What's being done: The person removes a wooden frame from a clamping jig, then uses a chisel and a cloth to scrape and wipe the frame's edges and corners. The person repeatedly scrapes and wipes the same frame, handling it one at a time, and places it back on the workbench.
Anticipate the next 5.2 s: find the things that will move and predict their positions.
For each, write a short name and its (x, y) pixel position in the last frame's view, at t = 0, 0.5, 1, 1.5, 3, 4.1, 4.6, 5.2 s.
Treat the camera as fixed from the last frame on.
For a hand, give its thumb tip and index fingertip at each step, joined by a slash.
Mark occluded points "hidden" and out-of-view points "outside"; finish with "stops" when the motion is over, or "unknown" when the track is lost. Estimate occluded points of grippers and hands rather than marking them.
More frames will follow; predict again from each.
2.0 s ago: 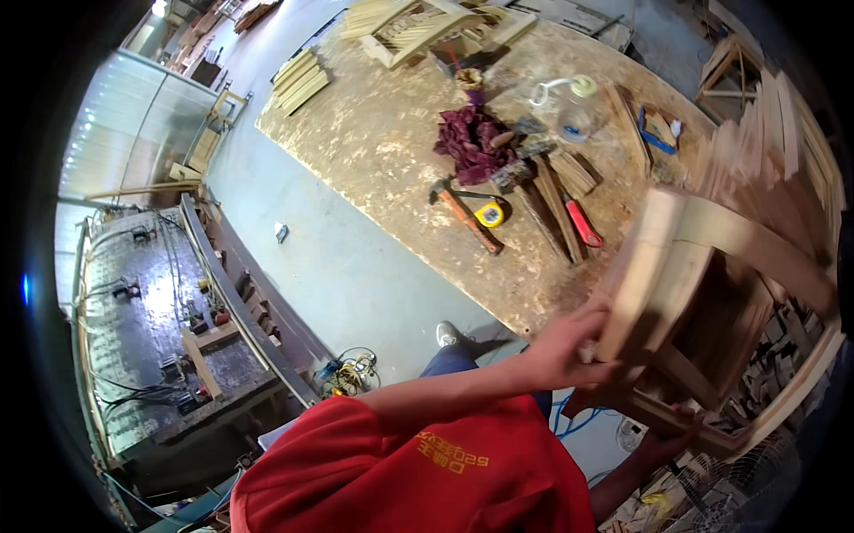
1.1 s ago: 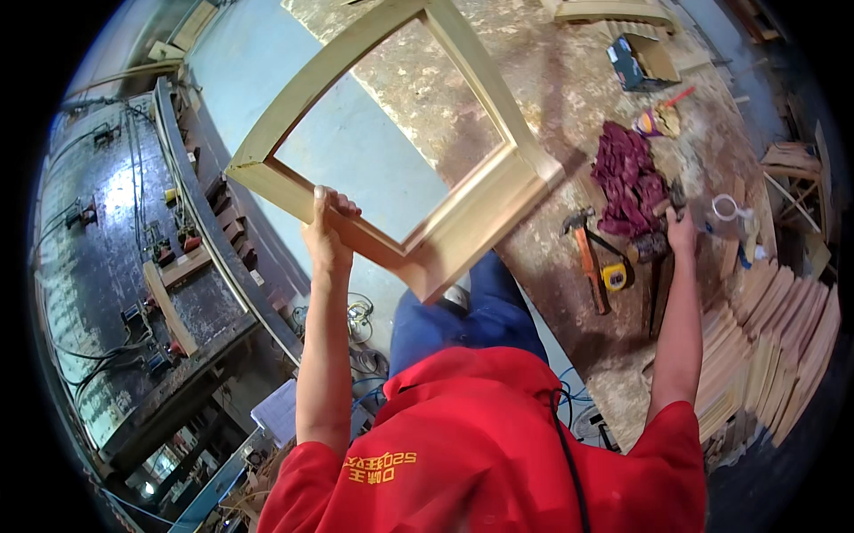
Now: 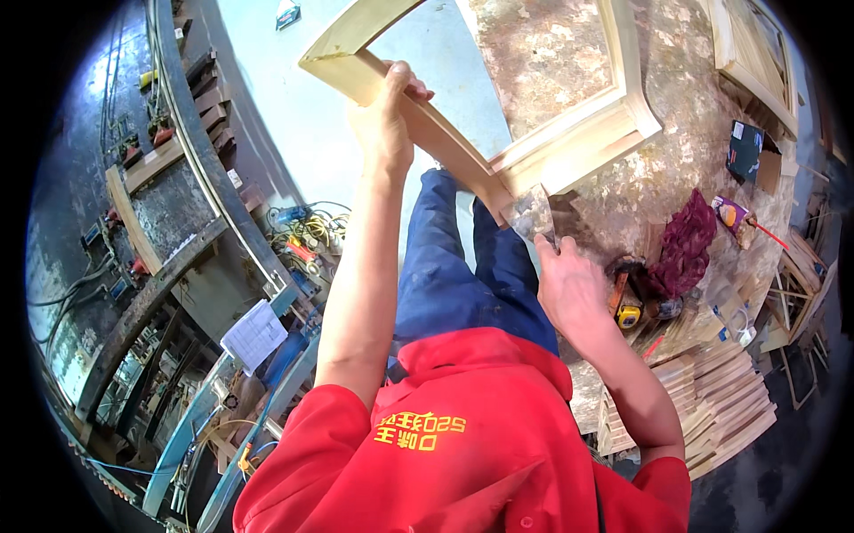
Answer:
wooden frame with curved top rail: (487, 73) (504, 67) (510, 71) (514, 73) (518, 70) (573, 187) (623, 442) (618, 463)
wide metal scraper with wooden handle: (538, 229) (541, 221) (650, 188) (646, 144) (675, 199) hidden hidden hidden
left hand: (405, 66)/(396, 67) (415, 43)/(412, 49) (415, 54)/(412, 56) (403, 62)/(400, 69) (407, 77)/(398, 79) (340, 278)/(326, 257) (439, 450)/(441, 436) (646, 465)/(657, 447)
right hand: (555, 269)/(546, 237) (549, 256)/(542, 230) (653, 222)/(650, 197) (659, 180)/(654, 154) (683, 234)/(676, 213) (695, 246)/(687, 241) (616, 446)/(629, 437) (583, 470)/(597, 463)

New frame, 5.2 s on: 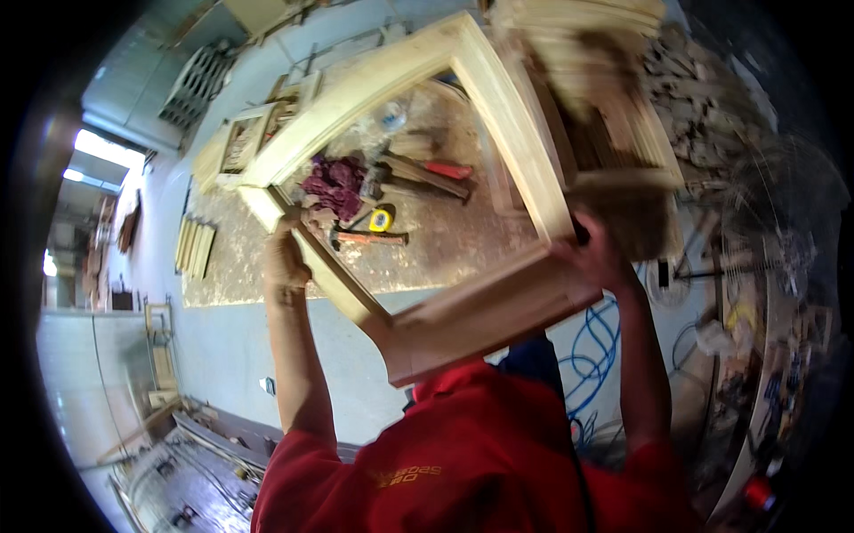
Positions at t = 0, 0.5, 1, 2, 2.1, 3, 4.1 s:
wooden frame with curved top rail: (427, 207) (391, 264) (315, 320) (285, 269) stops
wide metal scraper with wooden handle: hidden hidden hidden (308, 172) (281, 215) (247, 298) (254, 214)
left hand: (295, 217)/(300, 208) (296, 284)/(299, 277) (259, 346)/(264, 343) (278, 303)/(283, 307) (274, 301)/(285, 312) (279, 297)/(283, 311) (275, 300)/(277, 314)
right hand: (551, 245)/(557, 216) (509, 249)/(510, 240) (375, 269)/(380, 267) (315, 185)/(306, 177) (290, 215)/(278, 211) (251, 297)/(248, 297) (262, 220)/(257, 217)

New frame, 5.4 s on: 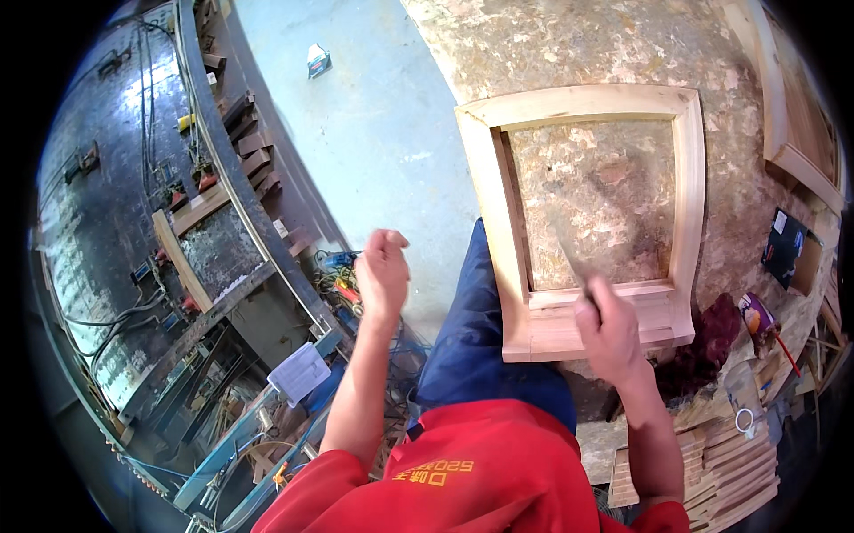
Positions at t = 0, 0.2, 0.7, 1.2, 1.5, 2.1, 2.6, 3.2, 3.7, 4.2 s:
wide metal scraper with wooden handle: (578, 264) (556, 206) (542, 189) (527, 177) (528, 173) (528, 168) (526, 164) (542, 170) (532, 169) (527, 167)
left hand: (405, 235)/(412, 247) (434, 177)/(440, 185) (468, 150)/(473, 163) (466, 149)/(474, 162) (467, 148)/(474, 161) stops
right hand: (576, 301)/(566, 276) (551, 227)/(546, 241) (533, 201)/(523, 214) (525, 192)/(518, 206) (527, 185)/(518, 199) (523, 176)/(521, 191) (526, 176)/(522, 194) (536, 173)/(530, 190) (525, 174)/(521, 189) (527, 172)/(523, 193)

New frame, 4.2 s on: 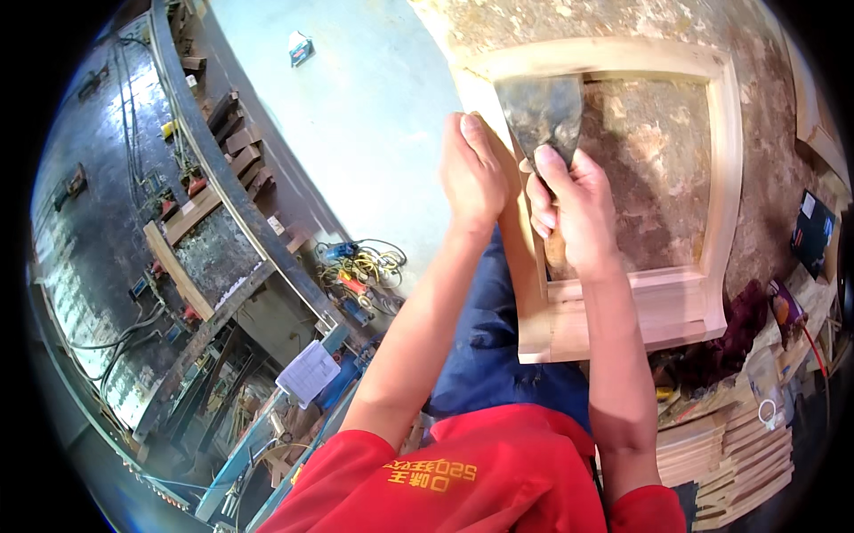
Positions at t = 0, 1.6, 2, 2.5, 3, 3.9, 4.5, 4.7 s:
wooden frame with curved top rail: (610, 196) (619, 213) (624, 213) (620, 212) (615, 213) outside (632, 516) (655, 493)
wide metal scraper with wooden handle: (544, 140) (763, 339) (681, 278) (673, 271) (716, 362) hidden hidden hidden
left hand: (470, 118)/(478, 128) (519, 261)/(497, 254) (518, 222)/(492, 209) (519, 231)/(485, 206) (515, 247)/(508, 229) outside (667, 522)/(680, 497) (658, 504)/(666, 489)
right hand: (545, 146)/(542, 171) (742, 352)/(761, 335) (655, 303)/(688, 277) (657, 286)/(681, 273) (691, 373)/(711, 368) outside outside/(596, 532) (621, 501)/(627, 496)

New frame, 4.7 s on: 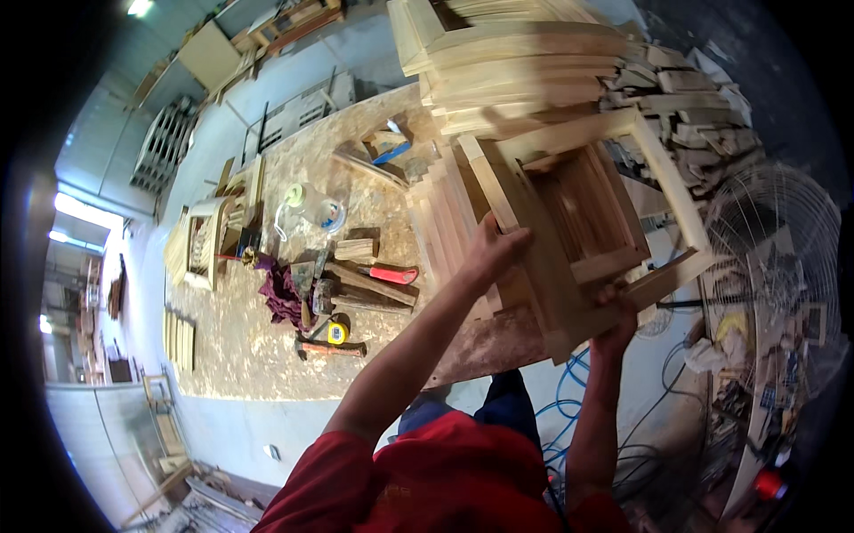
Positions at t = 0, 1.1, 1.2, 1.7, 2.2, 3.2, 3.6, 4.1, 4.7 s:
wooden frame with wide curved rail: (204, 244) (204, 244) (204, 244) (204, 244) (204, 244) (224, 325) (246, 350) (258, 345) (258, 345)
maroon cloth: (280, 292) (280, 292) (280, 292) (280, 292) (280, 292) (280, 292) (280, 292) (261, 346) (226, 416)
left hand: (535, 232)/(525, 226) (396, 416)/(396, 404) (353, 431)/(352, 422) (279, 438)/(279, 435) (243, 396)/(247, 394) (204, 346)/(206, 340) (238, 386)/(238, 386) (227, 382)/(232, 378) (223, 409)/(227, 408)
right hand: (625, 292)/(616, 282) (425, 411)/(433, 407) (398, 419)/(402, 411) (297, 383)/(301, 378) (236, 271)/(244, 274) (248, 342)/(251, 325) (283, 298)/(282, 279) (258, 360)/(267, 349) (337, 296)/(335, 278)

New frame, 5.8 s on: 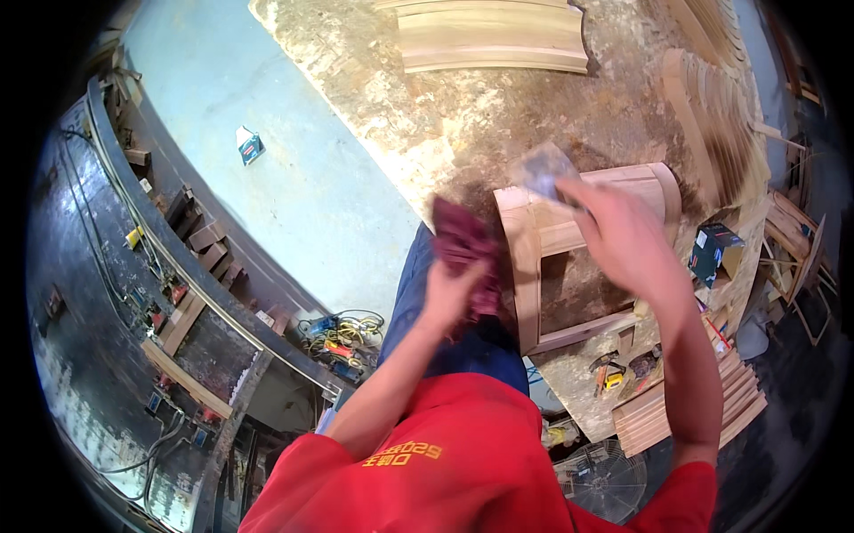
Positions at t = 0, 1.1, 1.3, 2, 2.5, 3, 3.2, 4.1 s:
wide metal scraper with wooden handle: (554, 180) (627, 180) (626, 173) (682, 253) (675, 252) (533, 332) (557, 324) (580, 249)
maroon cloth: (466, 257) (397, 211) (475, 191) (613, 148) (586, 182) (475, 331) (479, 320) (500, 282)
left hand: (485, 265)/(478, 251) (430, 224)/(427, 202) (503, 207)/(506, 173) (616, 165)/(624, 152) (570, 201)/(594, 179) (469, 337)/(460, 312) (478, 310)/(475, 293) (509, 277)/(497, 258)
right hand: (590, 228)/(566, 201) (617, 212)/(631, 183) (615, 212)/(629, 183) (661, 258)/(677, 256) (664, 254)/(684, 252) (553, 358)/(546, 338) (549, 343)/(547, 348) (591, 270)/(597, 265)

